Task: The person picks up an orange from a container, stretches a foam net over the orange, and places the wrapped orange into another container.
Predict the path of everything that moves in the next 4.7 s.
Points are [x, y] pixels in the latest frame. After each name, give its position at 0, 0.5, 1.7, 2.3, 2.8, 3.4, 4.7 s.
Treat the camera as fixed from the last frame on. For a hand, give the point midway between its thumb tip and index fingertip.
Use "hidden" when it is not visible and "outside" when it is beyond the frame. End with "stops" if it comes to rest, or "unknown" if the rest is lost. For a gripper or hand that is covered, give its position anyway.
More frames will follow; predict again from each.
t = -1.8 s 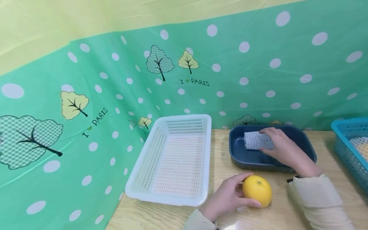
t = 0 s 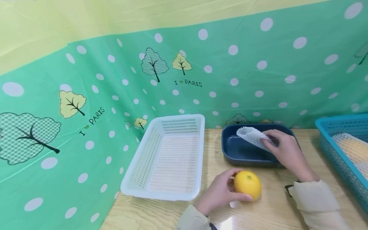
orange: [247, 185] [248, 188] [251, 192] stops
white foam net sleeve: [255, 137] [262, 141] [255, 145] [247, 152] [241, 144] [240, 151] [238, 165]
left hand: [248, 185] [249, 188] [249, 181] [251, 166] [242, 161] [247, 163] [240, 163]
right hand: [261, 139] [266, 139] [260, 143] [250, 153] [255, 150] [250, 151] [243, 155]

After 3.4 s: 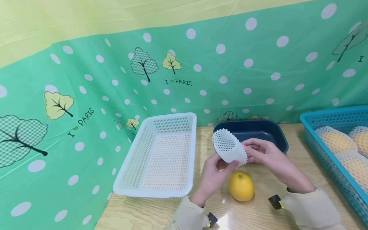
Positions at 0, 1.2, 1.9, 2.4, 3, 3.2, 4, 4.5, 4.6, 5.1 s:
white foam net sleeve: [230, 148] [228, 161] [235, 159] [237, 165] [231, 166] [235, 165] [238, 170] [240, 174] stops
left hand: [236, 159] [230, 159] [235, 163] [230, 164] [224, 161] [223, 161] [221, 167] [225, 172] [225, 173] [225, 176]
right hand: [240, 148] [233, 151] [233, 153] [234, 159] [233, 158] [235, 156] [242, 161] [244, 167] stops

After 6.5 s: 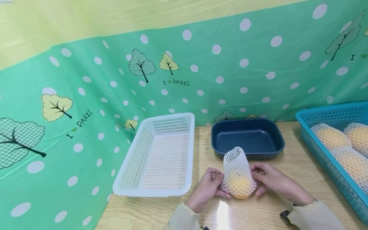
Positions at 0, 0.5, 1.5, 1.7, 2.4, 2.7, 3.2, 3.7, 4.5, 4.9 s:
orange: [240, 184] [240, 184] [240, 184] [239, 184] [239, 184] [239, 184] [240, 185] [239, 180] [240, 173] [241, 168]
white foam net sleeve: [238, 173] [239, 172] [239, 175] [239, 177] [239, 181] [239, 181] [239, 182] [239, 178] [240, 174] [242, 170]
left hand: [222, 176] [221, 165] [237, 179] [237, 181] [237, 182] [237, 178] [236, 183] [234, 179] [230, 168] [233, 167]
right hand: [248, 176] [249, 176] [242, 174] [242, 177] [242, 178] [239, 177] [241, 181] [242, 175] [240, 167] [243, 162]

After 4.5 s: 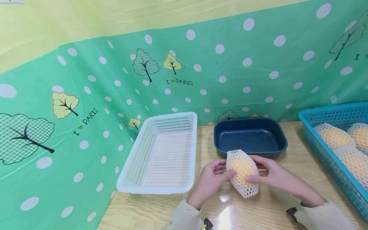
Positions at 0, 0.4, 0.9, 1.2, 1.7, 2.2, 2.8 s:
orange: [242, 172] [243, 167] [247, 163] [254, 160] [274, 155] [295, 153] [319, 155]
white foam net sleeve: [243, 173] [244, 169] [247, 165] [254, 162] [274, 158] [295, 155] [320, 157]
left hand: [232, 167] [235, 166] [239, 162] [245, 159] [264, 155] [283, 153] [305, 155]
right hand: [243, 165] [246, 161] [251, 158] [257, 154] [277, 149] [295, 146] [321, 147]

